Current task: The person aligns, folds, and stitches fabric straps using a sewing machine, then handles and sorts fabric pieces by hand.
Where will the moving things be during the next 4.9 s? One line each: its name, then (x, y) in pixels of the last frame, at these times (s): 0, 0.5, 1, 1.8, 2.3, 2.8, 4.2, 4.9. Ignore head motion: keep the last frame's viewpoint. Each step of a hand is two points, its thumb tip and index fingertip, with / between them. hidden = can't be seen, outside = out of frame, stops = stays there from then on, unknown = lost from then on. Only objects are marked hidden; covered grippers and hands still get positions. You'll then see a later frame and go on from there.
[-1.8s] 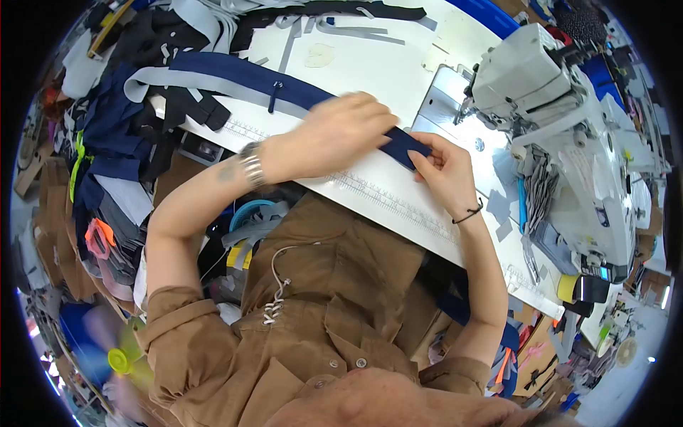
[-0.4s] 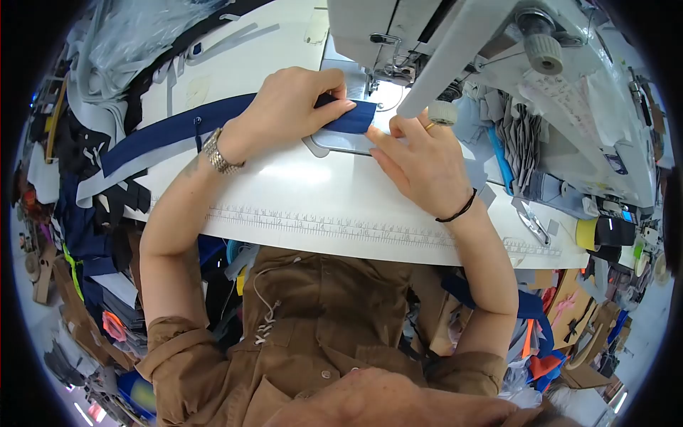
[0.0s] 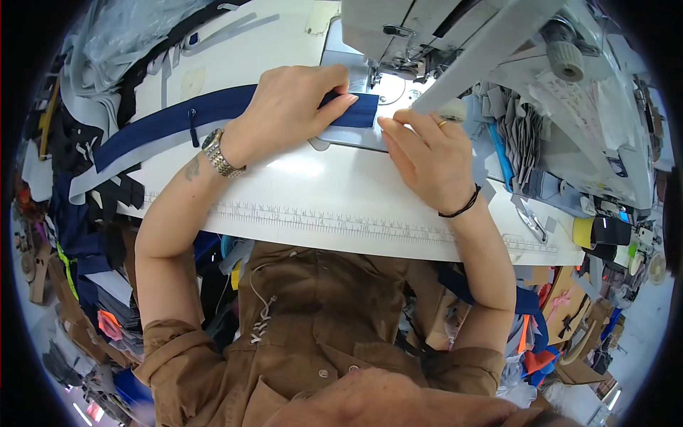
navy zipper strip with grey lining: (217, 111) (205, 114) (206, 115) (202, 115) (204, 116) (205, 115) (212, 120) (210, 120)
black fabric strip: (192, 21) (192, 21) (192, 21) (192, 21) (229, 1) (232, 30) stops
left hand: (350, 99)/(335, 93) (346, 106)/(333, 95) (137, 96)/(137, 92) (191, 44)/(191, 36) (238, 18)/(238, 12) outside (358, 135)/(372, 125) (348, 128)/(360, 117)

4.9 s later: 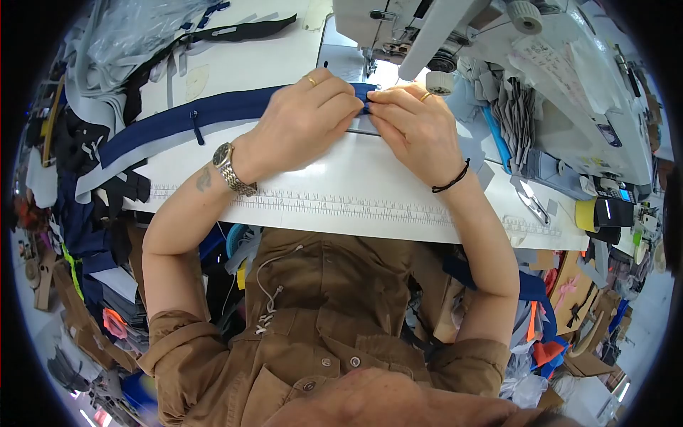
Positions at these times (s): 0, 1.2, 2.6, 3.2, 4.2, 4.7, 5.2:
navy zipper strip with grey lining: (216, 110) (215, 111) (200, 95) (218, 86) (219, 89) stops
long navy fabric strip: (531, 288) (531, 288) (531, 288) (478, 284) (522, 275) (559, 299) (554, 234)
left hand: (346, 114)/(357, 102) (345, 106)/(356, 96) (343, 76)/(359, 69) (349, 79)/(364, 74) (355, 89)/(371, 82) (434, 225)/(473, 150) (408, 145)/(403, 166)
right hand: (376, 118)/(376, 113) (387, 121)/(378, 106) (507, 275)/(513, 272) (475, 292)/(477, 282) (519, 275)/(522, 271) (521, 196)/(529, 189) (437, 220)/(439, 197)

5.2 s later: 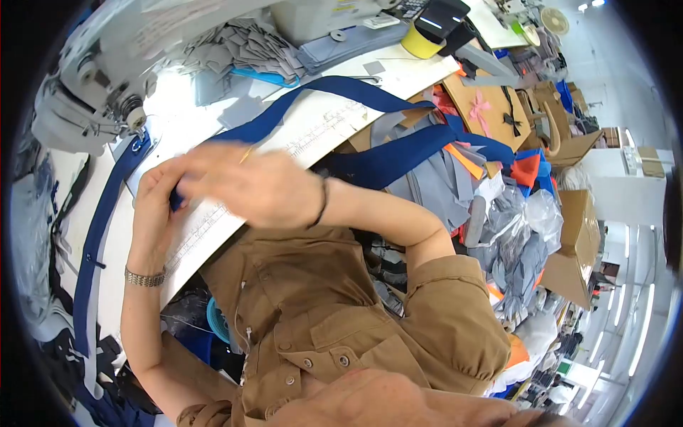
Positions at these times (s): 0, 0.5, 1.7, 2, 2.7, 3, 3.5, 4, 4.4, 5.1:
long navy fabric strip: (320, 84) (350, 85) (314, 97) (228, 138) (212, 161) (215, 160) (229, 148) (183, 114) (224, 106) (224, 107)
left hand: (182, 160)/(193, 174) (166, 175)/(175, 160) (158, 185)/(164, 184) (145, 182)/(160, 176) (165, 186)/(163, 189) (172, 189)/(167, 195) (174, 191)/(167, 193) (134, 171)/(130, 157) (136, 165)/(133, 152) (142, 173)/(138, 157)
right hand: (227, 184)/(194, 174) (200, 176)/(188, 166) (171, 176)/(167, 169) (169, 165)/(164, 159) (165, 184)/(163, 176) (173, 180)/(172, 173) (179, 180)/(176, 175) (159, 135)/(147, 138) (165, 145)/(160, 143) (170, 144)/(160, 143)

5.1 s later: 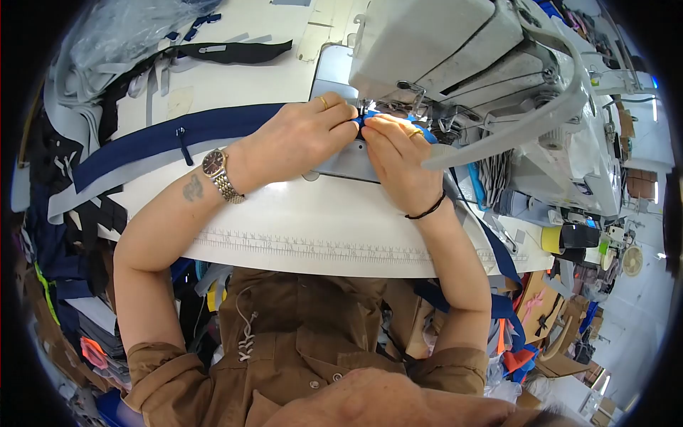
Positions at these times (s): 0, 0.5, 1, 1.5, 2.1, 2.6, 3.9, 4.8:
navy zipper strip with grey lining: (201, 127) (200, 125) (200, 125) (199, 124) (202, 125) (204, 117) (206, 107) (308, 231)
long navy fabric strip: (486, 230) (489, 233) (470, 210) (469, 212) (476, 218) (479, 218) (477, 193) (481, 210)
left hand: (334, 140)/(349, 126) (337, 133)/(348, 120) (334, 137)/(350, 125) (327, 141)/(350, 126) (332, 140)/(351, 122) (327, 126)/(351, 112) (300, 137)/(314, 114) (314, 364)/(329, 339)
right hand: (375, 145)/(373, 136) (370, 137)/(366, 130) (368, 144)/(369, 139) (365, 144)/(367, 138) (369, 140)/(367, 129) (373, 134)/(371, 125) (373, 133)/(367, 123) (302, 303)/(293, 282)

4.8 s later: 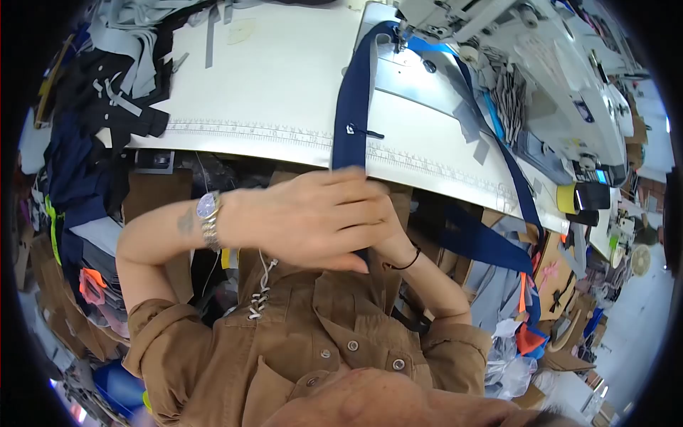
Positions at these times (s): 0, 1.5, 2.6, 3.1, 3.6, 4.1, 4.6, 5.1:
navy zipper strip with grey lining: (350, 139) (250, 20) (259, 18) (254, 22) (277, 4) stops
long navy fabric strip: (507, 158) (507, 158) (507, 158) (507, 158) (507, 158) (505, 145) (443, 122) (417, 92)
left hand: (350, 262)/(371, 226) (347, 65)/(336, 54) (368, 64)/(359, 55) (358, 80)/(382, 69) (369, 60)/(392, 52) (388, 71)/(400, 64) (398, 172)/(420, 130) (383, 102)/(392, 93)
right hand: (340, 203)/(332, 185) (390, 124)/(392, 94) (401, 101)/(404, 78) (396, 102)/(398, 76) (404, 82)/(405, 61) (524, 192)/(537, 184) (396, 184)/(407, 149) (437, 119)/(445, 93)

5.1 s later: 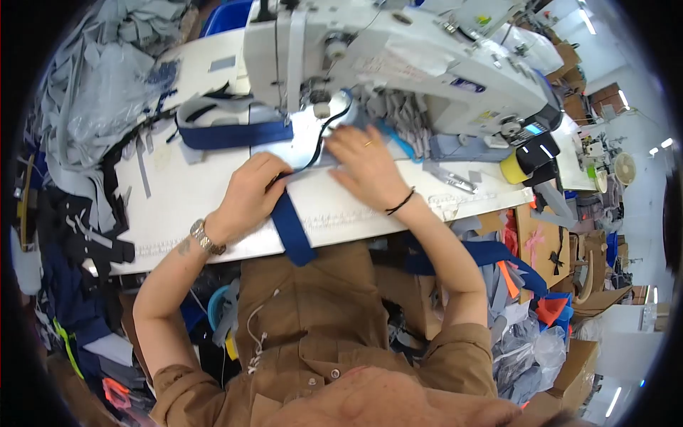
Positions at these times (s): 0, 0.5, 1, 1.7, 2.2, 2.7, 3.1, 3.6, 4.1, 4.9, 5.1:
long navy fabric strip: (315, 155) (338, 150) (316, 156) (326, 149) (337, 132) (315, 120) (309, 123) (302, 129) (317, 113) (309, 118) (314, 121)
left hand: (282, 182)/(285, 172) (322, 166)/(328, 148) (296, 239)/(305, 221) (303, 239)/(308, 225) (296, 207)/(301, 197) (284, 161)/(286, 155) (280, 162)/(283, 153) (283, 175)/(277, 176) (267, 142)/(275, 129) (263, 153)/(276, 141) (265, 153)/(276, 141)
right hand: (337, 172)/(333, 147) (329, 248)/(310, 225) (329, 176)/(315, 159) (328, 190)/(323, 176) (335, 143)/(343, 113) (294, 167)/(298, 144) (292, 156)/(292, 148) (292, 165)/(290, 161) (306, 134)/(298, 128) (306, 139)/(298, 130) (300, 145)/(293, 137)

